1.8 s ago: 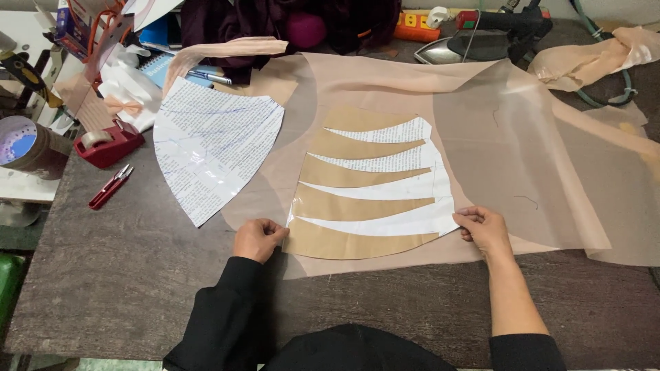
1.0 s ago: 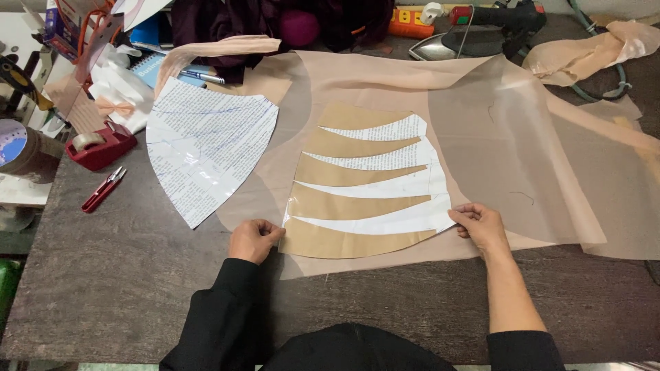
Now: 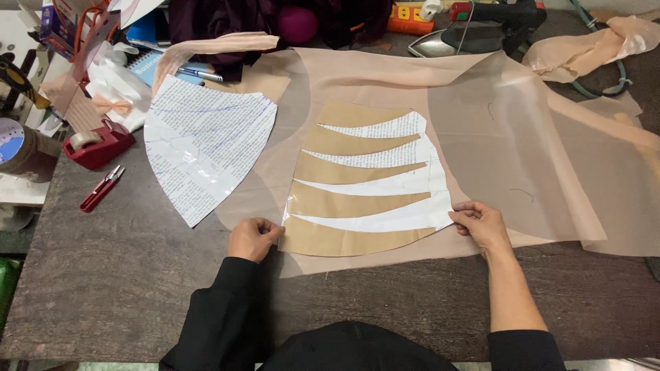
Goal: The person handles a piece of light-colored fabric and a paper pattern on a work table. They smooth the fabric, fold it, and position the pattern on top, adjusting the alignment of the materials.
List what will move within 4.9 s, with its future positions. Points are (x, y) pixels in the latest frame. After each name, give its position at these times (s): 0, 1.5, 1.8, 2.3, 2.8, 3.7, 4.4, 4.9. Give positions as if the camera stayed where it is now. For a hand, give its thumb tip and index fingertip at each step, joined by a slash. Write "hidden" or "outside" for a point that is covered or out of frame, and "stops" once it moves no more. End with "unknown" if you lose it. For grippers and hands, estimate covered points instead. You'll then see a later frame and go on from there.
left hand: (281, 229)/(276, 236) (288, 239)/(281, 243) (262, 229)/(261, 233) (287, 270)/(276, 271) (285, 265)/(275, 266) (273, 262)/(274, 261) (274, 237)/(283, 236) (274, 238)/(283, 239)

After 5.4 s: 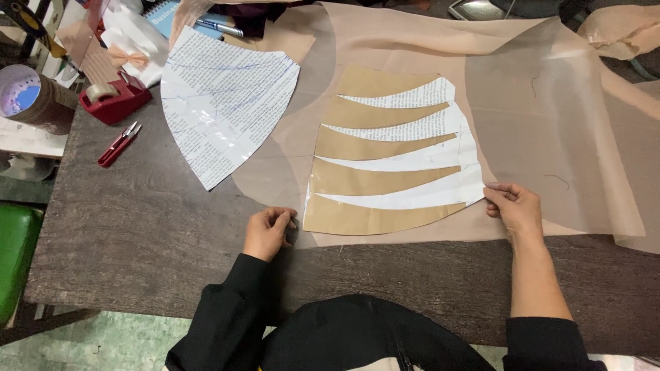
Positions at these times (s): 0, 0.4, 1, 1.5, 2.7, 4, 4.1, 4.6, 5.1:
brown and white striped paper pattern: (392, 153) (392, 156) (391, 160) (395, 163) (320, 91) (381, 160) (383, 161) (382, 157) (438, 147)
left hand: (287, 212)/(295, 215) (303, 218)/(301, 220) (310, 212)/(309, 205) (313, 213)/(311, 207) (288, 157)/(282, 153) (311, 205)/(314, 200) (312, 206)/(316, 206) (311, 205)/(313, 199) (267, 169)/(290, 139)
right hand: (483, 191)/(488, 186) (482, 191)/(490, 188) (486, 184)/(490, 183) (460, 189)/(457, 195) (495, 185)/(422, 180) (453, 187)/(456, 176) (456, 186)/(457, 180) (468, 179)/(468, 161) (560, 132)/(569, 123)

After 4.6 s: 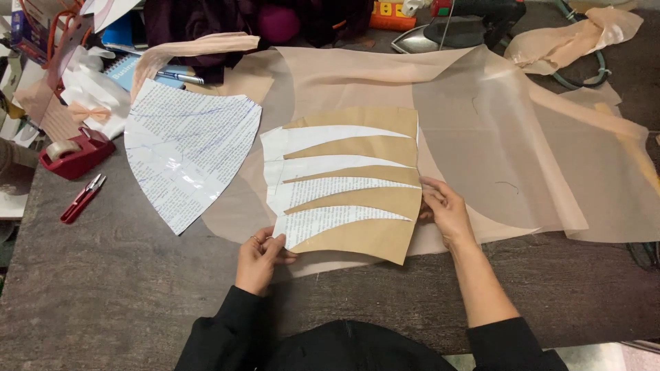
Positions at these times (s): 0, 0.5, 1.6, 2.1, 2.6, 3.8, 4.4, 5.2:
brown and white striped paper pattern: (344, 183) (383, 175) (361, 178) (374, 173) (368, 171) (358, 177) (358, 173) (357, 178)
left hand: (281, 237)/(283, 230) (221, 213)/(243, 182) (281, 217)/(280, 219) (285, 199)/(281, 201) (281, 196)/(276, 201) (280, 160)/(273, 155) (278, 142)/(274, 139) (177, 203)/(142, 199)
right hand: (425, 195)/(423, 179) (487, 148)/(493, 140) (456, 198)/(456, 204) (451, 221)/(457, 216) (446, 223)/(454, 216) (451, 224)/(452, 218) (451, 227)/(452, 223) (446, 221)/(451, 218)

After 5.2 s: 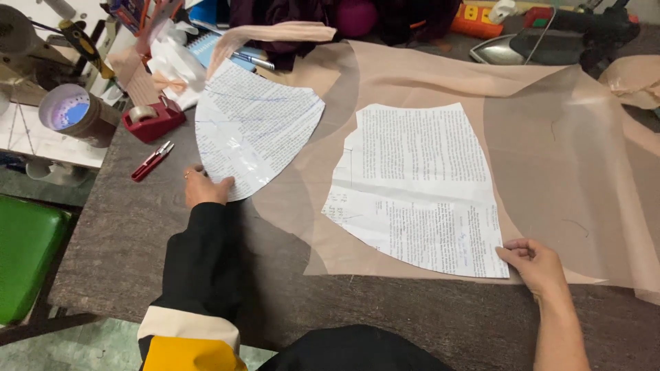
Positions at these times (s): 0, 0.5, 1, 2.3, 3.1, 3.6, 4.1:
brown and white striped paper pattern: (416, 191) (418, 192) (409, 183) (181, 193) (239, 186) stops
white printed shield-shaped paper pattern: (253, 126) (181, 157) (178, 171) hidden hidden hidden hidden
large sheer peach fabric: (495, 168) (495, 168) (495, 168) (495, 168) (493, 182) (484, 188) (476, 194)
left hand: (231, 180)/(202, 171) (124, 203)/(111, 196) (297, 204)/(294, 197) (109, 213)/(91, 231) (328, 224)/(312, 193) (335, 233)/(330, 215) (358, 264)/(355, 261)
right hand: (498, 251)/(504, 248) (500, 252)/(504, 247) (503, 254)/(501, 243) (511, 248)/(523, 240) (510, 251)/(524, 252) (567, 285)/(556, 290) (575, 286)/(559, 297)

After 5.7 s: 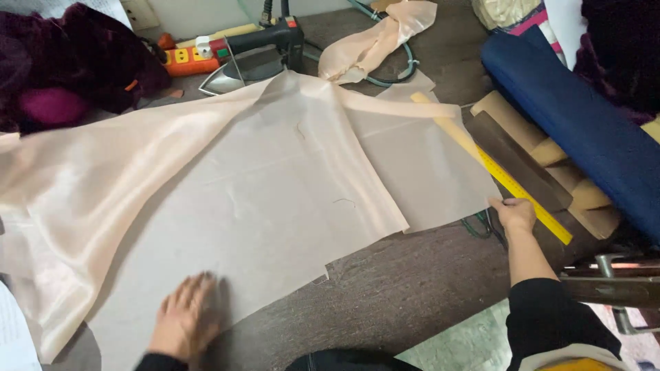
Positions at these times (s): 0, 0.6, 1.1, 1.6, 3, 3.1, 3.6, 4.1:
large sheer peach fabric: (242, 206) (240, 194) (228, 192) (207, 189) (218, 249) (218, 249) (217, 237) (223, 240)
right hand: (490, 199)/(503, 204) (533, 126)/(538, 126) unknown

